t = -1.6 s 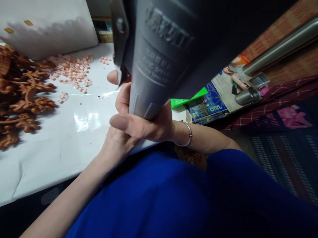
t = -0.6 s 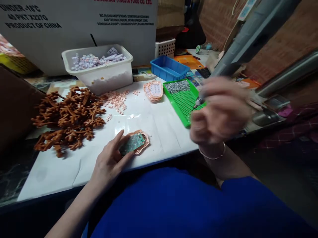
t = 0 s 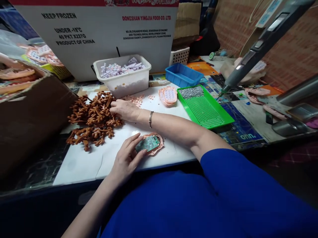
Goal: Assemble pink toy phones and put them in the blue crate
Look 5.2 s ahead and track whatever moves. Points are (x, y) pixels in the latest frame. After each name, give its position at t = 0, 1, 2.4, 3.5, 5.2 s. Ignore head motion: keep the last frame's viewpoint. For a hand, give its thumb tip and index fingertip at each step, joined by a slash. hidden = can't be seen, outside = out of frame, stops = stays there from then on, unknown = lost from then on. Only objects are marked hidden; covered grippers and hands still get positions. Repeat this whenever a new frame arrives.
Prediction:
pink toy phone body with circuit board: (149, 143) (152, 151) (154, 144) (155, 143) hidden
brown toy antlers: (114, 108) (156, 138) (160, 137) (165, 137) hidden
left hand: (144, 149)/(144, 139) (158, 136)/(153, 130) (156, 150)/(154, 140) (157, 154)/(152, 138) (146, 98)/(153, 102)
right hand: (116, 112)/(115, 116) (153, 137)/(144, 127) (160, 136)/(162, 133) (161, 126)/(162, 122) unknown

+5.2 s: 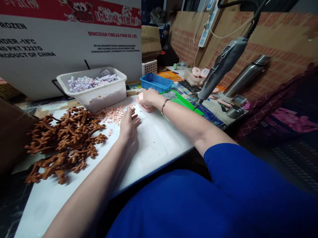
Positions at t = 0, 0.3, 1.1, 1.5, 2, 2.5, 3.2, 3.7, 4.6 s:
pink toy phone body with circuit board: hidden hidden hidden hidden (143, 113) (156, 140) (153, 144) (154, 143) (159, 148)
brown toy antlers: hidden hidden hidden hidden (130, 98) (137, 130) (132, 135) (133, 136) (149, 143)
pink toy phone back cover: hidden (144, 102) (144, 103) (144, 103) (143, 107) (154, 136) (152, 140) (152, 139) (159, 149)
left hand: (128, 106)/(135, 109) (128, 107)/(135, 110) (133, 106)/(137, 111) (134, 106)/(137, 112) (141, 104)/(145, 106) (157, 144)/(151, 132) (155, 148)/(147, 133) (154, 148)/(149, 135) (155, 152)/(156, 138)

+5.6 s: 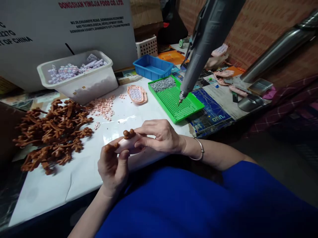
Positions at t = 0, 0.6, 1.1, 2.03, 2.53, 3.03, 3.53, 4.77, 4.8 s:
gray electric screwdriver: (209, 33) (209, 33) (195, 40) (200, 61) (193, 61) (182, 60) (207, 57) (207, 49) (201, 49)
pink toy phone body with circuit board: (132, 145) (121, 141) (153, 139) (164, 136) stops
brown toy antlers: (121, 140) (103, 122) (151, 117) (160, 116) (159, 118) (156, 119) (161, 117) (157, 118) (156, 118)
pink toy phone back cover: (132, 146) (121, 141) (153, 139) (164, 136) stops
left hand: (126, 149)/(120, 144) (122, 141)/(119, 130) (154, 129)/(153, 125) (170, 124)/(161, 123) (169, 123)/(161, 124) (169, 125)/(161, 124) (170, 124)/(161, 124) (167, 126)/(162, 123) (167, 126)/(162, 122)
right hand: (133, 144)/(130, 137) (137, 146)/(135, 141) (188, 81)/(183, 61) (179, 83)/(175, 81) unknown

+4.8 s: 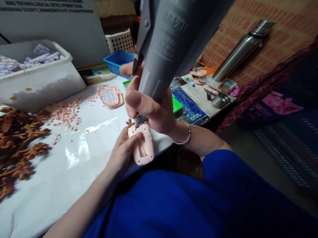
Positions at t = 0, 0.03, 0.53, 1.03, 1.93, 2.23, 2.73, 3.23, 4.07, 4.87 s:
gray electric screwdriver: (171, 43) (166, 43) (145, 53) (136, 60) (181, 61) (181, 61) (178, 49) (158, 79) (185, 60) (144, 75)
pink toy phone body with circuit board: (142, 144) (141, 144) (142, 146) (144, 149) (131, 133) (127, 133) (125, 132) (127, 133) (129, 132) (123, 135)
brown toy antlers: (132, 123) (131, 123) hidden hidden (117, 117) (112, 119) (110, 120) (115, 119) (116, 118) (112, 120)
pink toy phone back cover: (142, 144) (141, 144) (142, 146) (144, 149) (131, 133) (127, 133) (125, 132) (127, 133) (129, 132) (123, 135)
left hand: (143, 131)/(139, 127) (143, 131)/(140, 126) (144, 132)/(141, 125) (149, 134)/(144, 129) (136, 135)/(133, 127) (129, 132)/(130, 123) (126, 132)/(127, 123) (130, 132)/(132, 121) (128, 132)/(129, 121) (134, 133)/(129, 119)
right hand: (115, 93)/(121, 70) (109, 97)/(115, 75) (105, 117)/(115, 105) (112, 115)/(115, 110) (160, 79)/(161, 76) (158, 80)/(161, 77) (128, 110)/(130, 89) (119, 134)/(131, 124) (160, 80)/(165, 78) (94, 141)/(130, 135)

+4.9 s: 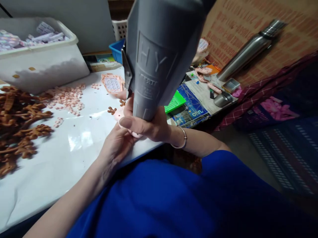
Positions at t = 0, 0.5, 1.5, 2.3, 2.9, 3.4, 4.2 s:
gray electric screwdriver: (157, 59) (152, 52) outside stops
pink toy phone body with circuit board: (127, 123) (132, 123) (100, 143) (23, 220) outside outside hidden
brown toy antlers: (116, 107) (116, 107) hidden hidden outside hidden hidden
pink toy phone back cover: (127, 123) (132, 123) (99, 141) (23, 220) outside outside hidden
left hand: (138, 121)/(133, 108) (141, 122)/(135, 118) (96, 140)/(96, 133) (32, 196)/(39, 197) outside outside unknown
right hand: (105, 119)/(136, 120) (111, 92)/(119, 107) (96, 142)/(92, 126) outside (77, 168)/(70, 166) (82, 169)/(75, 170) (76, 164)/(79, 168)

